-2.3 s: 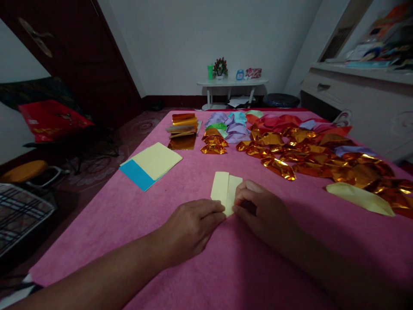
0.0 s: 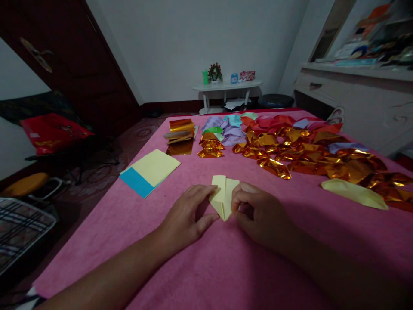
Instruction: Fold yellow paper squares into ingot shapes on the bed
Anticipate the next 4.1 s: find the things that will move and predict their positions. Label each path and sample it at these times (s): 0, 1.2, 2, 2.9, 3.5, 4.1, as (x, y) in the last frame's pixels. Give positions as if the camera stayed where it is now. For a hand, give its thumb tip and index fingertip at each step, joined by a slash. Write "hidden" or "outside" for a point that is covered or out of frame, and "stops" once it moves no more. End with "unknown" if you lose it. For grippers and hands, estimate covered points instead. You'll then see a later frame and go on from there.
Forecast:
folded yellow paper: (224, 196) (210, 197) stops
left hand: (219, 217)/(221, 192) (217, 226)/(223, 226) (212, 215)/(208, 223) stops
right hand: (244, 213)/(239, 215) (236, 217)/(234, 217) (234, 216)/(233, 216) (236, 216)/(235, 217) (232, 219)/(229, 219) (232, 217)/(232, 221)

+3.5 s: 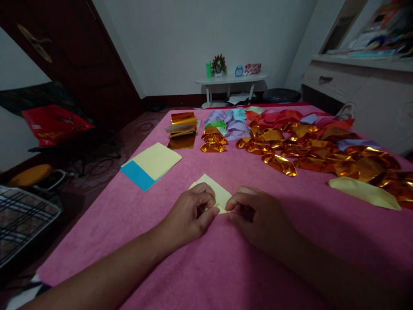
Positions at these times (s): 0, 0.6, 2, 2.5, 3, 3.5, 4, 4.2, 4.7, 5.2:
folded yellow paper: (214, 192) (214, 192) (221, 186) (220, 186) (219, 186) (219, 186) (217, 185) (218, 184) (220, 184) (223, 187)
left hand: (217, 210)/(211, 216) (217, 210)/(210, 217) (221, 212)/(223, 209) (223, 220)/(226, 213) (222, 221)/(230, 211) (220, 219)/(227, 213) (220, 220)/(232, 208) (222, 219)/(231, 210) (226, 222)/(232, 213) (233, 215)/(228, 213)
right hand: (235, 215)/(231, 215) (235, 213)/(234, 217) (240, 199)/(232, 205) (234, 197)/(230, 202) (233, 195)/(235, 199) (234, 192)/(235, 197) (232, 191)/(233, 196) (232, 191)/(234, 195) (226, 169)/(226, 165) (211, 171)/(218, 172)

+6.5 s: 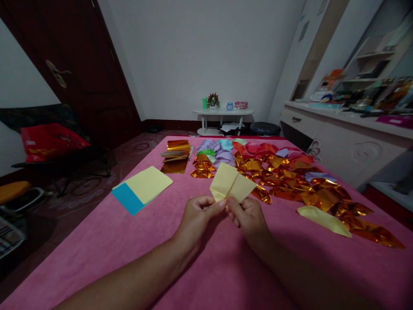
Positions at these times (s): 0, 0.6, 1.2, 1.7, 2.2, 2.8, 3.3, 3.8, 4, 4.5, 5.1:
folded yellow paper: (230, 185) (231, 198) (229, 233) (180, 262) (196, 238) (199, 236) (194, 233) stops
left hand: (228, 202)/(228, 210) (217, 207)/(217, 216) (215, 200)/(215, 211) (190, 229)/(190, 234) (206, 214)/(209, 221) (183, 264)/(198, 252) (183, 268)/(191, 264) (184, 266)/(193, 257) (186, 266)/(198, 253) (186, 269)/(196, 258) (186, 267)/(195, 264)
right hand: (227, 197)/(227, 212) (244, 187)/(243, 179) (224, 201)/(224, 209) (210, 235)/(192, 232) (210, 239)/(206, 241) (209, 247)/(209, 251) (206, 249)/(210, 252) (208, 245)/(210, 248) (208, 244)/(209, 248) (207, 243)/(210, 248) (209, 238)/(207, 243)

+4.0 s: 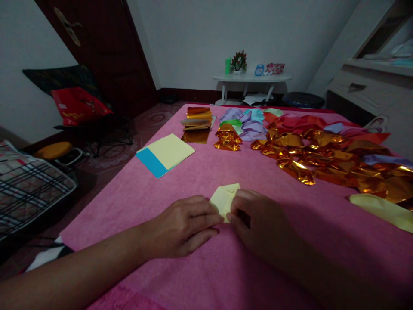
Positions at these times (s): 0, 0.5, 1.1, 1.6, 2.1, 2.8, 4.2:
left hand: (215, 233)/(228, 223) (215, 234)/(224, 227) (215, 234)/(224, 232) (211, 224)/(216, 226) (204, 206)/(220, 191) (224, 219)/(225, 213) (223, 209)/(220, 213)
right hand: (236, 216)/(238, 220) (235, 214)/(238, 220) (237, 210)/(235, 215) (230, 230)/(223, 225) (240, 209)/(239, 219) (248, 209)/(241, 216) (243, 209)/(242, 215)

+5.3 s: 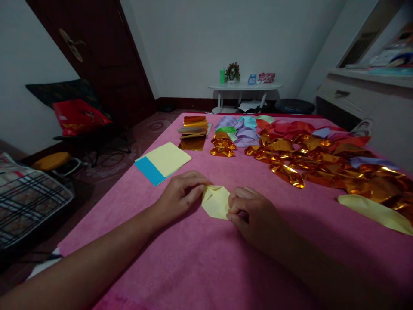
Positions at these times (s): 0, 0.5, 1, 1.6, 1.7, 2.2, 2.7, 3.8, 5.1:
folded yellow paper: (217, 201) (217, 203) (221, 201) (218, 204) (218, 203) (217, 203) (218, 201) (229, 175) (233, 178)
left hand: (204, 188)/(215, 185) (202, 197)/(215, 197) (205, 200)/(212, 200) (210, 209)/(209, 212) (210, 206)/(206, 212) (209, 204)/(202, 202) (212, 204)/(205, 202) (222, 178)/(223, 175) (231, 183)/(217, 185)
right hand: (235, 213)/(237, 220) (233, 223)/(231, 225) (240, 219)/(235, 217) (236, 212)/(234, 218) (235, 208)/(234, 215) (235, 205)/(238, 210) (233, 203)/(234, 208) (238, 181)/(239, 182) (243, 177)/(249, 182)

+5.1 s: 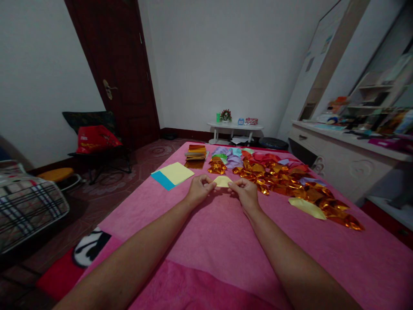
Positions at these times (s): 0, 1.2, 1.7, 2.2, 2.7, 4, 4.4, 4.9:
left hand: (221, 182)/(213, 186) (217, 179)/(211, 175) (218, 178)/(218, 184) (203, 168)/(211, 180) (220, 181)/(218, 186) (219, 182)/(218, 187) stops
right hand: (229, 182)/(233, 186) (226, 183)/(227, 188) (221, 186)/(223, 189) (223, 190)/(223, 190) (233, 187)/(227, 185) (222, 187)/(219, 192) (223, 188)/(220, 191) (223, 193)/(214, 187)

